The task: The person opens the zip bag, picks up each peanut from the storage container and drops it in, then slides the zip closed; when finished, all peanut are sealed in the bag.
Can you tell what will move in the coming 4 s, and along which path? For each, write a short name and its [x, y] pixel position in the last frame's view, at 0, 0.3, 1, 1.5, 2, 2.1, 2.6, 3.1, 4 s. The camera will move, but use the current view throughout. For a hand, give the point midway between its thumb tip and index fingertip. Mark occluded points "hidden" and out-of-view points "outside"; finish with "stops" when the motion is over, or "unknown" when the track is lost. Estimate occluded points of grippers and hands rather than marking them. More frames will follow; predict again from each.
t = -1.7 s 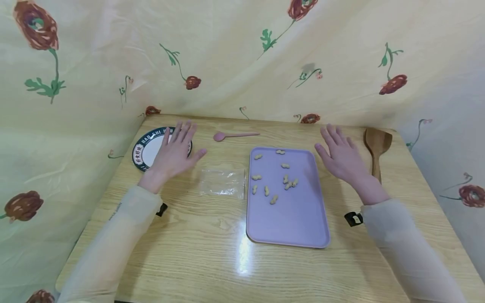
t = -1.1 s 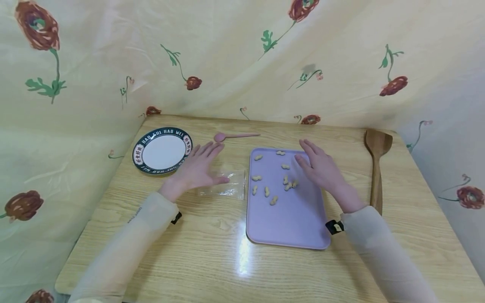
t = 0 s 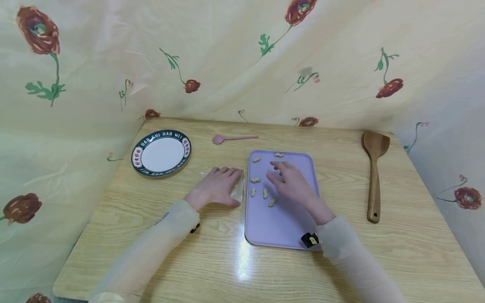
clear plastic zip bag: [222, 185] [222, 185] [224, 185] [230, 183] [240, 180] [241, 180] [246, 180] stops
left hand: [250, 187] [250, 186] [250, 188] [254, 183] [261, 178] [262, 178] [266, 177] [268, 177] [265, 164]
right hand: [277, 169] [273, 170] [269, 174] stops

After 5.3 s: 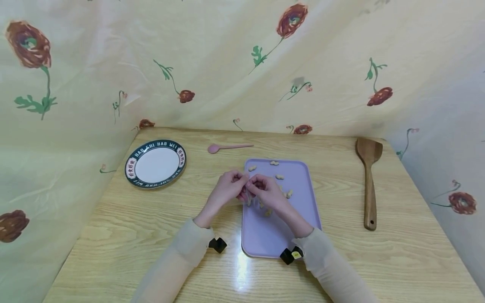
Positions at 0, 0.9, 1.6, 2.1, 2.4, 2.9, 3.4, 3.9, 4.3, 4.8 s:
left hand: [256, 180] [252, 183] [252, 185] [251, 183] [249, 183] [244, 185] [241, 187] [236, 192] [234, 193] [238, 189]

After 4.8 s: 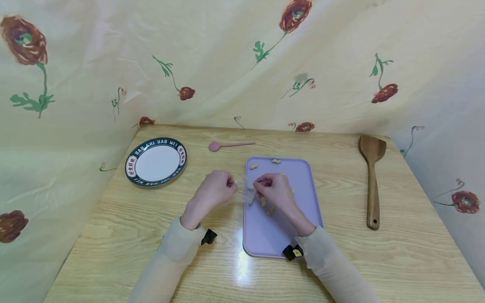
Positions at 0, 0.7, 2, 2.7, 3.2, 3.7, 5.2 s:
peanut in shell: [292, 192] [292, 192] [292, 192] [292, 192] [291, 193] [291, 192] [255, 186]
left hand: [239, 188] [253, 184] [254, 181] [249, 180] [248, 180] [248, 181] [253, 185]
right hand: [262, 184] [262, 183] [262, 182] [289, 176] [299, 193] [297, 194] [263, 185]

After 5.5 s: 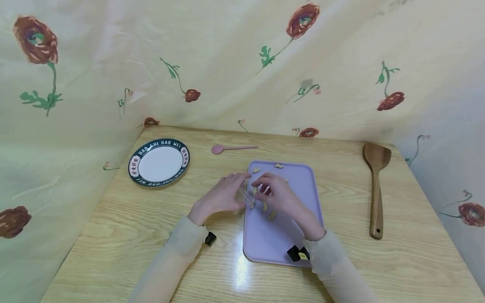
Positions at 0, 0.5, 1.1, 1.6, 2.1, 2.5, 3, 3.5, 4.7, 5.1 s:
peanut in shell: [284, 180] [284, 180] [284, 180] [284, 180] [284, 180] [284, 180] [284, 180] [284, 179] [255, 195] [251, 196]
right hand: [261, 191] [261, 192] [263, 192] [275, 182] [295, 176] [295, 181] [294, 181] [294, 181] [265, 195] [263, 197]

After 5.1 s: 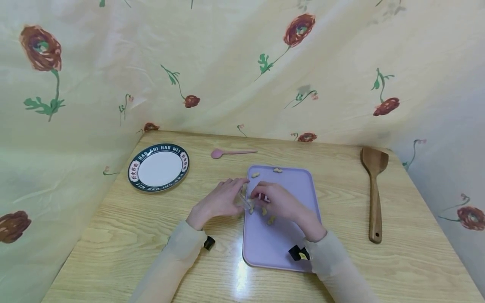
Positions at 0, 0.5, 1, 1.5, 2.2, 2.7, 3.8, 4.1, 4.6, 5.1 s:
peanut in shell: [286, 206] [286, 206] [286, 206] [286, 206] [286, 207] [286, 206] [283, 192] [268, 189] [254, 194] [250, 197]
right hand: [261, 201] [261, 201] [263, 199] [284, 187] [294, 205] [293, 207] [290, 193] [275, 191] [262, 195] [259, 198]

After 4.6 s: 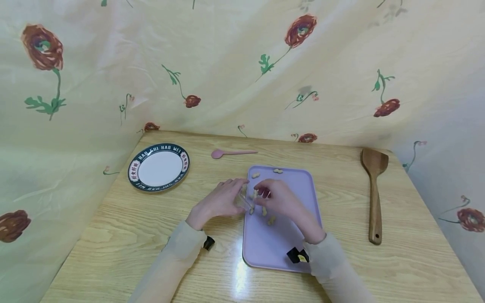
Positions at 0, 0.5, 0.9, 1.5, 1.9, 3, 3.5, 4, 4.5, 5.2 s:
peanut in shell: hidden hidden hidden hidden hidden [283, 198] [283, 198] [279, 192] [263, 190] [248, 195]
right hand: [262, 196] [260, 199] [260, 199] [263, 196] [279, 189] [289, 199] [289, 199] [286, 194] [269, 191] [253, 198]

